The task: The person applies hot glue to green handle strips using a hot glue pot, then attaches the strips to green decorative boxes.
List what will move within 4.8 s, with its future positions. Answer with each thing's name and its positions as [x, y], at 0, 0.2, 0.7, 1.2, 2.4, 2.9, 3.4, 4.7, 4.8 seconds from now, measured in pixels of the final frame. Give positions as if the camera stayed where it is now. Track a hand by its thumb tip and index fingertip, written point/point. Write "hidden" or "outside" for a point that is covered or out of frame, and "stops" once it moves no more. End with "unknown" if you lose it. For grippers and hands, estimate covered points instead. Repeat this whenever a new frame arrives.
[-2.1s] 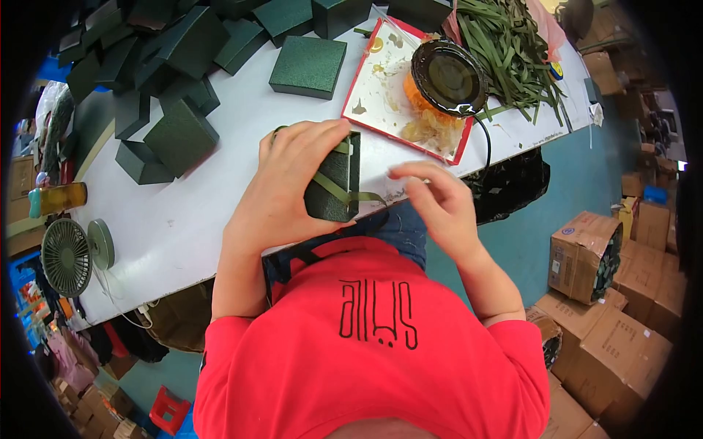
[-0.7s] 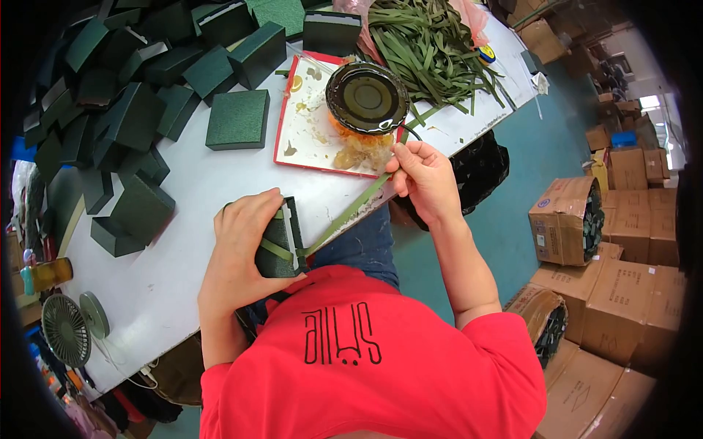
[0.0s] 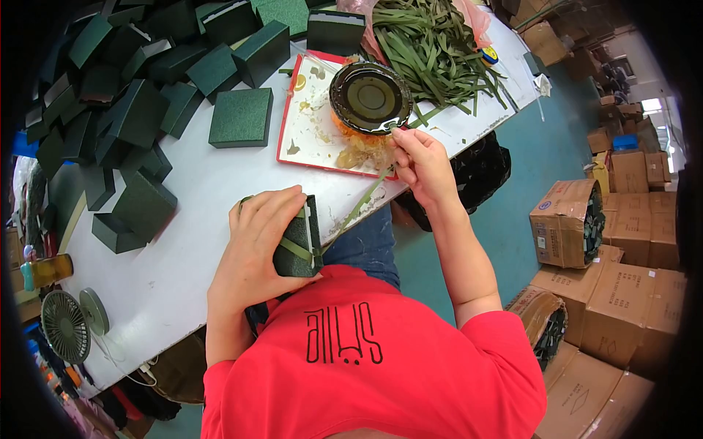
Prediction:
dark green gift box: [297, 238] [293, 237] [298, 254] [304, 262] [296, 254] [301, 262] [284, 248] [251, 227] [254, 226]
green ribbon handle strip: [360, 203] [359, 203] [340, 274] [344, 270] [333, 258] [332, 263] [336, 242] [232, 210] [220, 204]
left hand: [310, 275]/[302, 199] [309, 274]/[297, 195] [312, 289]/[308, 202] [311, 291]/[320, 219] [302, 281]/[305, 210] [303, 286]/[318, 226] [296, 278]/[290, 203] [231, 187]/[238, 163] [227, 187]/[227, 160]
right hand: [397, 129]/[394, 144] [401, 133]/[397, 146] [329, 230]/[338, 242] [325, 236]/[344, 247] [317, 227]/[318, 239] [318, 234]/[330, 247] [333, 223]/[324, 226] [302, 211]/[301, 171] [288, 242]/[286, 184]

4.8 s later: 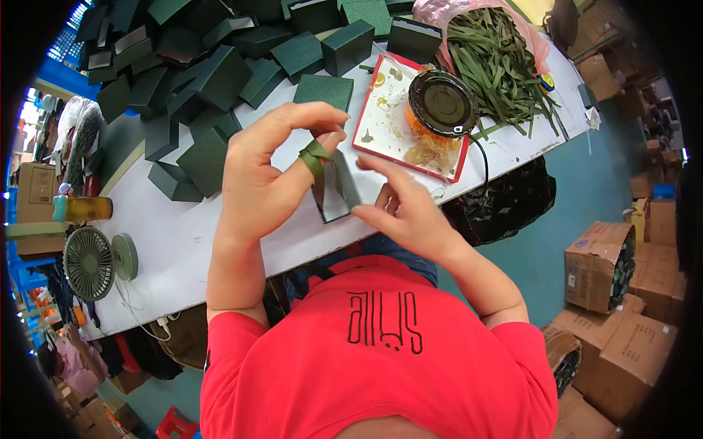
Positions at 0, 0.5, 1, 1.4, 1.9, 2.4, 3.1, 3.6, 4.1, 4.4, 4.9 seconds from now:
dark green gift box: [336, 189] [341, 190] [334, 188] [321, 201] hidden hidden hidden hidden hidden hidden hidden
dark green gift box: [207, 161] [207, 161] [207, 161] [207, 161] [207, 161] [223, 157] [302, 148] stops
dark green gift box: [174, 182] [174, 182] [174, 182] [174, 182] [174, 182] [183, 161] [334, 164] stops
green ribbon handle strip: [319, 157] [332, 162] [325, 182] [338, 201] hidden hidden hidden hidden hidden hidden hidden
left hand: [327, 145]/[335, 120] [327, 157]/[334, 130] [324, 192]/[322, 122] [312, 219]/[301, 162] [193, 333]/[171, 321] [199, 171]/[175, 148] [421, 230]/[428, 205] [457, 201]/[453, 202] [467, 203]/[453, 206] [478, 214]/[469, 217] [404, 179]/[413, 157]
right hand: [359, 213]/[366, 162] [352, 232]/[357, 168] [350, 233]/[354, 169] [359, 229]/[359, 173] [349, 202]/[339, 201] [386, 213]/[370, 194] [422, 218]/[413, 203] [445, 253]/[441, 233] [579, 237]/[580, 234] [494, 228]/[501, 204] [534, 185]/[532, 185]

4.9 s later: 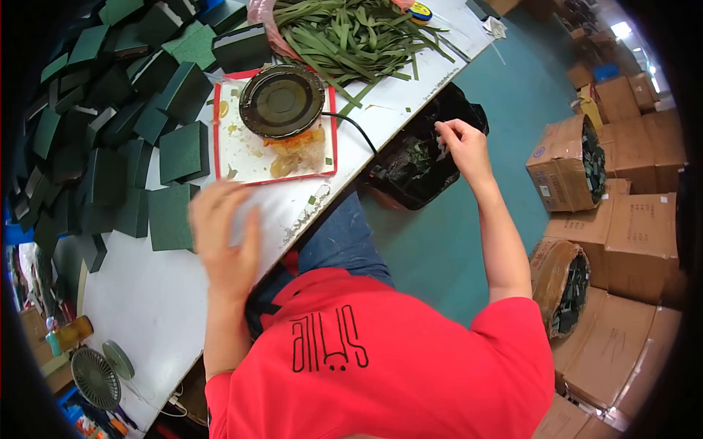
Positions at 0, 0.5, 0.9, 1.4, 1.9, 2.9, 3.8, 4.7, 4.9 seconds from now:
dark green gift box: [174, 217] [165, 218] [240, 252] [206, 233] [210, 233] [212, 234] hidden [212, 234] [213, 233]
green ribbon handle strip: hidden hidden [398, 75] [382, 76] [338, 166] [315, 142] [318, 149] [316, 172] [318, 173]
left hand: [253, 211]/[245, 189] [184, 221]/[151, 189] [245, 284]/[247, 235] [230, 254]/[195, 228] [231, 249]/[189, 222] [230, 256]/[185, 212] unknown
right hand: [437, 129]/[438, 129] [475, 135]/[480, 134] [413, 88]/[411, 83] [390, 75]/[397, 75] [353, 189]/[356, 184] [316, 145]/[316, 145] [325, 128]/[307, 144] [306, 129]/[303, 145] [307, 128]/[304, 143]

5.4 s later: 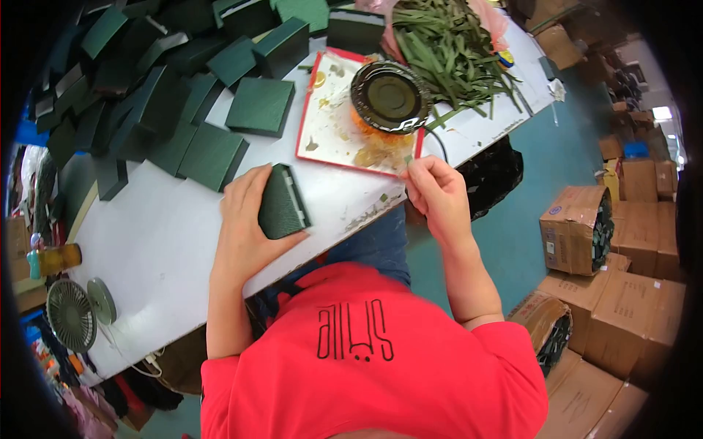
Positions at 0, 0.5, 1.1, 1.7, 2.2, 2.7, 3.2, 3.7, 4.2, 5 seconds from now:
dark green gift box: [281, 203] [305, 229] [315, 239] [296, 225] [296, 226] [277, 231] [307, 228] [314, 230] [314, 235] [313, 243]
green ribbon handle strip: [408, 176] [329, 250] [340, 254] [340, 238] [364, 219] [365, 217] [385, 199] [388, 200] [387, 197] [365, 264]
left hand: [297, 236]/[272, 168] [314, 268]/[309, 185] [316, 268]/[324, 199] [305, 255]/[297, 181] [306, 253]/[291, 185] [289, 265]/[268, 192] [317, 262]/[306, 189] [322, 263]/[315, 191] unknown
right hand: [410, 167]/[401, 179] [330, 253]/[340, 265] [332, 257]/[354, 269] [356, 251]/[357, 264] [408, 197]/[392, 191] [448, 175]/[434, 167] [426, 144]/[414, 142] [422, 139]/[416, 145] [417, 131]/[415, 143] [352, 221]/[355, 227]

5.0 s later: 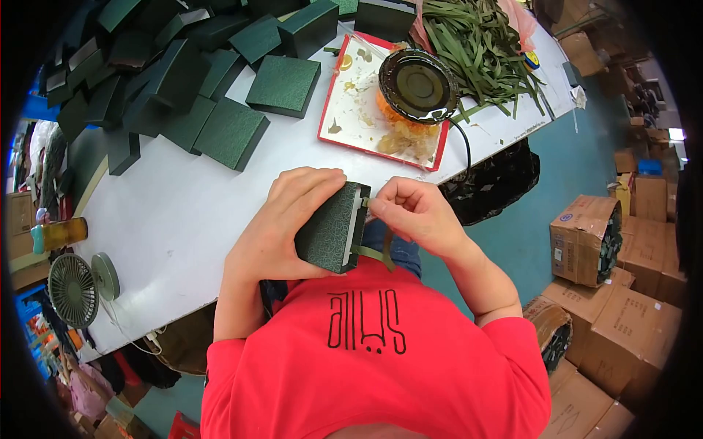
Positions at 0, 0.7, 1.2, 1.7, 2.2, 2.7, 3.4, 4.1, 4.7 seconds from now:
dark green gift box: [333, 227] [336, 238] [330, 226] [339, 227] [336, 229] [341, 232] [333, 212] [321, 209] [341, 221]
green ribbon handle strip: [384, 252] [380, 254] [375, 224] [368, 238] [376, 229] [372, 248] [369, 198] [383, 203] [382, 241]
left hand: [332, 260]/[343, 181] [330, 262]/[352, 197] [327, 256]/[340, 186] [333, 255]/[350, 191] [330, 259]/[346, 189] [337, 257]/[357, 193] [333, 243]/[341, 173] [328, 243]/[323, 166] [335, 251]/[354, 192]
right hand: [375, 208]/[376, 214] [363, 214]/[374, 225] [407, 184]/[404, 184] [371, 207]/[375, 214] [432, 192]/[438, 192] [369, 211]/[372, 213] [353, 239]/[363, 244] [465, 183]/[465, 180] [388, 203]/[385, 188]

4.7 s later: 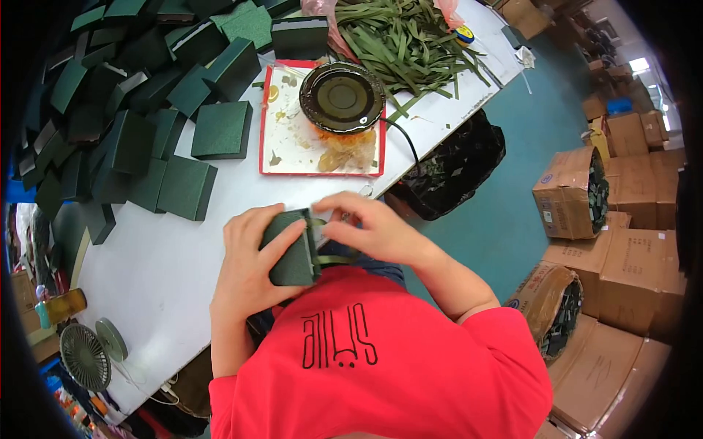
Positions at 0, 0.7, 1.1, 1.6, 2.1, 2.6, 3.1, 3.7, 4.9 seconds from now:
dark green gift box: [291, 248] [229, 226] [234, 236] [250, 237] [256, 237] [256, 237] [255, 237] [254, 237] [270, 247]
green ribbon handle strip: [335, 258] [196, 216] [219, 221] [255, 230] [259, 230] [260, 231] [259, 231] [259, 231] [268, 257]
green ribbon handle strip: hidden [396, 109] [412, 98] [411, 157] [391, 183] [386, 167] [368, 163] [366, 163] [296, 261]
left hand: [296, 277]/[294, 219] [214, 249]/[207, 256] [252, 265]/[234, 271] [274, 266]/[268, 220] stops
right hand: [331, 221]/[328, 207] [400, 109]/[409, 107] [412, 102]/[418, 102] [468, 176]/[461, 151] [405, 199]/[383, 170] [390, 161]/[377, 151] [372, 136]/[369, 140] [368, 128]/[371, 140] [295, 261]/[309, 263]

